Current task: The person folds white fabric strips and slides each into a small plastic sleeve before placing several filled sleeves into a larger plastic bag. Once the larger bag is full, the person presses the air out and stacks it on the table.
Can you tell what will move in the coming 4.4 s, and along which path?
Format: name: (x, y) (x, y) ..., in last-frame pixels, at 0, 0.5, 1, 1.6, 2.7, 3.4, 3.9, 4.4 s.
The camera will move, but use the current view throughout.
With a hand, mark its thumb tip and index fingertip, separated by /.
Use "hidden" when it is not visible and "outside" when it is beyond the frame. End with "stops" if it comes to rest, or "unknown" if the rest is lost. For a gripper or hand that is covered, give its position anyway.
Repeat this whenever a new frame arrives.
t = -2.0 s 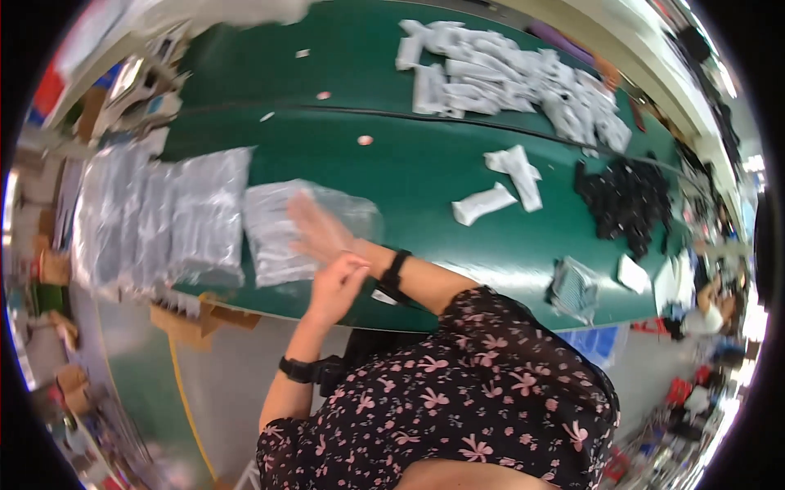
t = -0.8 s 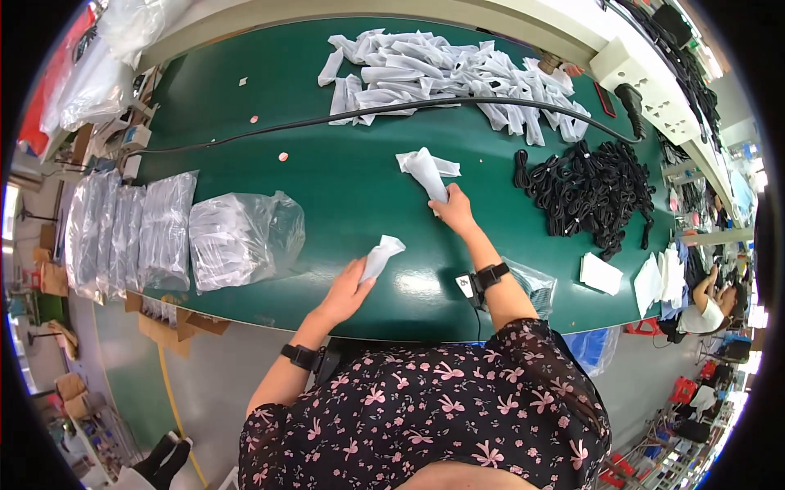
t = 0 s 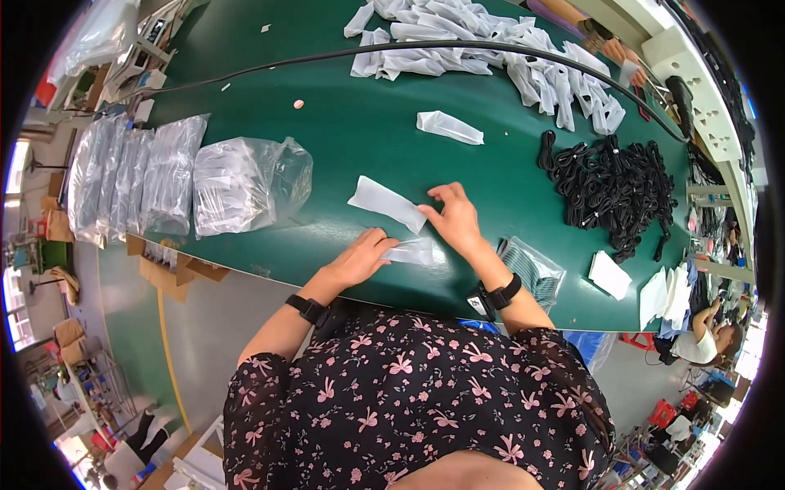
white filled sleeve: (411, 252) (398, 238) (404, 241) (406, 233) (403, 258) (387, 276) stops
white filled sleeve: (388, 203) (395, 223) (404, 229) (407, 226) (404, 247) (394, 264) stops
white filled sleeve: (450, 127) (450, 127) (460, 133) (389, 195) (405, 236) (398, 253) stops
white filled sleeve: hidden hidden hidden hidden (436, 162) (394, 211) (393, 237) (397, 239)
white filled sleeve: hidden hidden hidden hidden hidden (401, 180) (401, 180) (391, 209)
left hand: (387, 262)/(394, 246) (379, 241)/(381, 229) (385, 250)/(389, 234) (386, 237)/(393, 216) (379, 264)/(394, 230) (373, 273)/(387, 247) (371, 269)/(386, 244) (374, 268)/(384, 231)
right hand: (422, 206)/(428, 195) (418, 231)/(414, 220) (422, 127)/(422, 117) (416, 203)/(417, 203) (445, 136)/(444, 133) (418, 230)/(418, 218) (418, 242)/(413, 230) (419, 218)/(416, 205)

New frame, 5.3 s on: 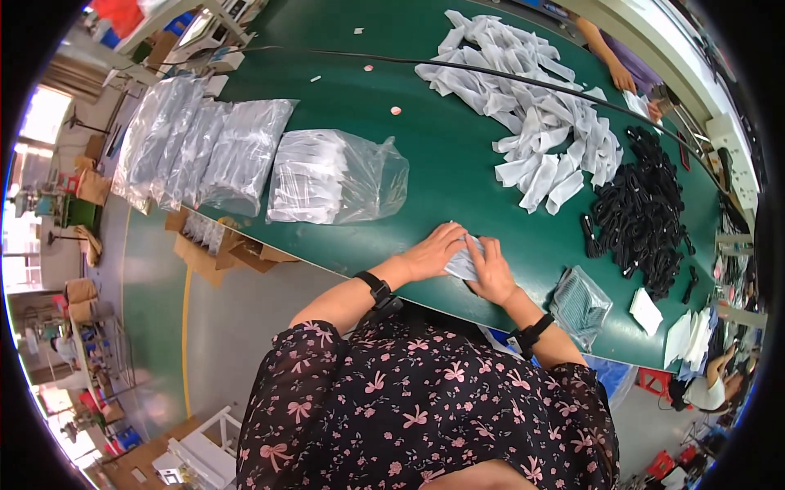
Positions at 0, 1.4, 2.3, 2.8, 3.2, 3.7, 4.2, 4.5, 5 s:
large clear plastic bag of sleeves: (335, 178) (315, 189) (334, 202) (338, 208) (328, 202) (324, 203) stops
left hand: (450, 274)/(465, 241) (342, 217)/(339, 217) (301, 228)/(300, 222) (325, 225)/(320, 207) (338, 247)/(332, 239) (366, 256)/(363, 251) (367, 248)/(363, 244) (356, 245)/(351, 244) (359, 254)/(357, 253)
right hand: (468, 277)/(469, 235) (335, 215)/(327, 197) (340, 239)/(330, 195) (367, 250)/(352, 207) (352, 245)/(329, 206) (310, 241)/(303, 196) (314, 238)/(293, 197) (325, 225)/(324, 206) (319, 241)/(323, 239)

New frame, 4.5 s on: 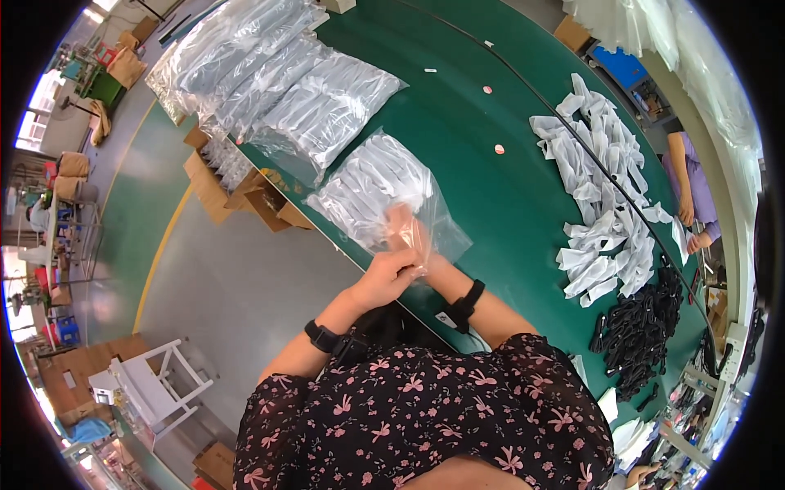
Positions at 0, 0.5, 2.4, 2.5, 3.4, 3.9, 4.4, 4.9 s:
left hand: (420, 271)/(417, 269) (421, 283)/(420, 281) (436, 256)/(445, 234) (435, 256)/(443, 234) (396, 239)/(396, 207) (408, 235)/(396, 195) (412, 264)/(409, 239) (413, 266)/(414, 260)
right hand: (382, 226)/(388, 207) (364, 237)/(368, 236) (406, 227)/(412, 214) (407, 225)/(411, 213) (399, 205)/(392, 188) (409, 204)/(406, 191) (409, 215)/(411, 206) (382, 240)/(381, 229)

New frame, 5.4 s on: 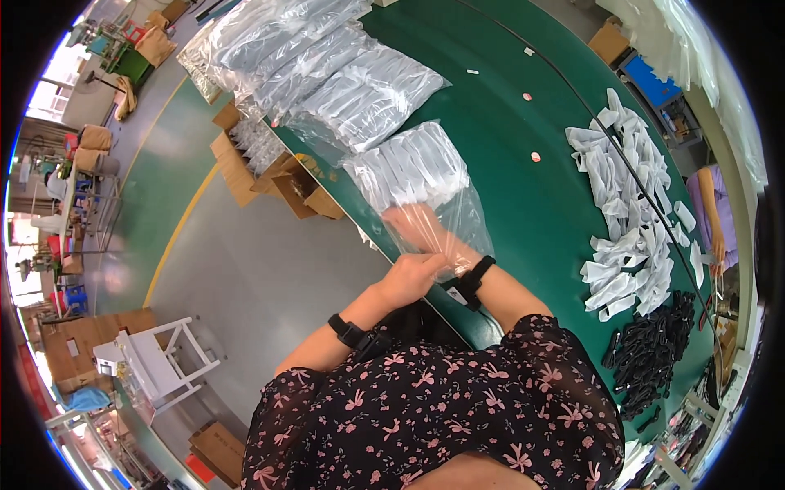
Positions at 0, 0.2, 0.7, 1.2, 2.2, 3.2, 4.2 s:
large clear plastic bag of sleeves: (420, 196) (420, 198) (416, 206) (412, 203) (418, 211) (442, 207) (446, 210)
left hand: (436, 268)/(436, 264) (439, 279)/(441, 275) (444, 279)/(435, 277) (436, 291)/(437, 287) (428, 290)/(420, 288) (447, 276)/(440, 273) (524, 319)/(521, 317)
right hand: (392, 223)/(392, 219) (394, 223)/(390, 218) (396, 227)/(382, 208) (377, 209)/(368, 178) (405, 227)/(400, 202) (460, 248)/(467, 227) (614, 270)/(619, 270)

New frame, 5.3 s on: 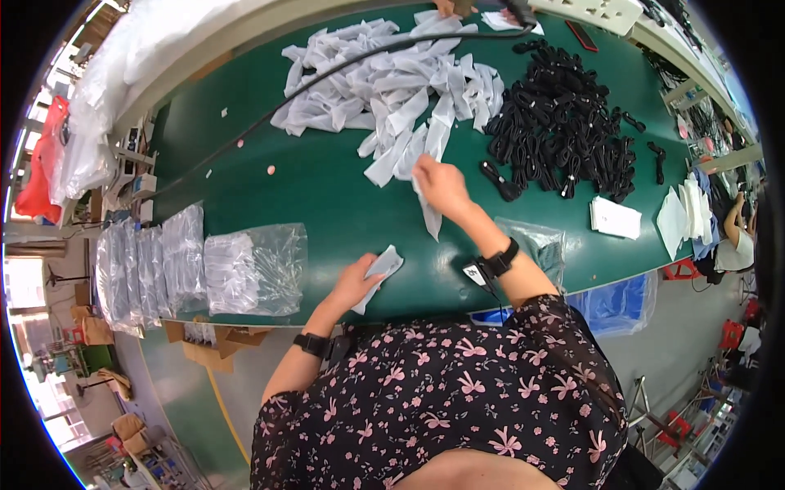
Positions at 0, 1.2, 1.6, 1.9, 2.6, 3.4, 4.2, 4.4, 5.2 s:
white filled sleeve: (378, 276) (398, 265) (402, 270) (395, 271) (395, 273) (405, 274) (401, 272) (404, 275) (398, 273)
white filled sleeve: (428, 203) (397, 253) (399, 258) (394, 259) (395, 261) (404, 266) (401, 262) (405, 266) (395, 261)
white filled sleeve: hidden (420, 145) (420, 145) (428, 187) (403, 196) (388, 253) (402, 253) (405, 257) (393, 252)
white filled sleeve: hidden (394, 163) (377, 198) (374, 195) (374, 195) (374, 195) (394, 241) (398, 245) (389, 243)
white filled sleeve: (439, 127) (439, 127) (439, 127) (439, 127) (439, 127) (439, 127) (433, 147) (406, 173) (366, 236)
left hand: (381, 276)/(379, 266) (393, 274)/(400, 256) (385, 278)/(391, 253) (386, 279)/(390, 256) (387, 280)/(391, 259) (394, 282)/(394, 261) (393, 279)/(398, 248) (398, 283)/(402, 247) (397, 262)/(384, 234)
right hand: (414, 172)/(421, 169) (397, 180)/(388, 174) (386, 202)/(382, 192) (430, 206)/(418, 204) (398, 198)/(395, 188) (399, 243)/(399, 230) (447, 164)/(459, 152) (435, 188)/(445, 173) (407, 280)/(399, 234)

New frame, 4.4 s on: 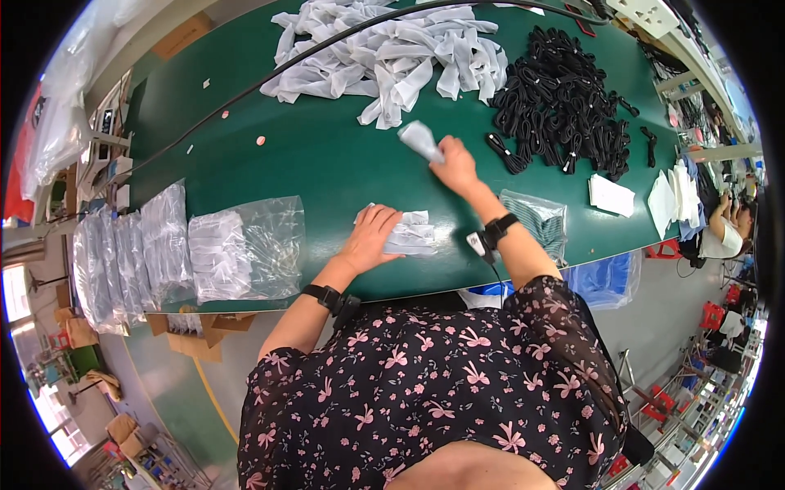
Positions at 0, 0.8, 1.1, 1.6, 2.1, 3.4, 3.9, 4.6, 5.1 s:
white filled sleeve: (406, 249) (400, 247) (390, 248) (393, 250) (392, 248) (295, 251) hidden hidden hidden
white filled sleeve: (407, 240) (397, 235) (391, 236) (389, 235) (388, 234) (289, 243) hidden hidden hidden
white filled sleeve: (407, 230) (395, 225) (392, 226) (389, 225) (387, 222) (285, 234) hidden hidden hidden
white filled sleeve: (402, 218) (393, 216) (391, 216) (389, 215) (384, 213) (279, 226) hidden hidden hidden
white filled sleeve: (421, 141) (391, 207) (388, 208) (383, 211) (379, 206) (229, 236) hidden hidden hidden
bunch of white filled sleeves: hidden hidden hidden hidden (389, 100) (389, 100) (389, 100) (383, 93) (403, 156)
left hand: (400, 258)/(404, 219) (399, 236)/(386, 207) (377, 200)/(366, 200) (382, 197)/(373, 201) (359, 196)/(352, 190) (271, 261)/(268, 260) (274, 256)/(265, 258) (322, 270)/(316, 271) (341, 253)/(334, 247)
right hand: (435, 159)/(445, 145) (410, 255)/(402, 206) (409, 253)/(402, 204) (410, 252)/(402, 206) (411, 252)/(402, 206) (314, 257)/(289, 228) (284, 243)/(263, 219) (352, 128)/(354, 106) (397, 167)/(393, 144)

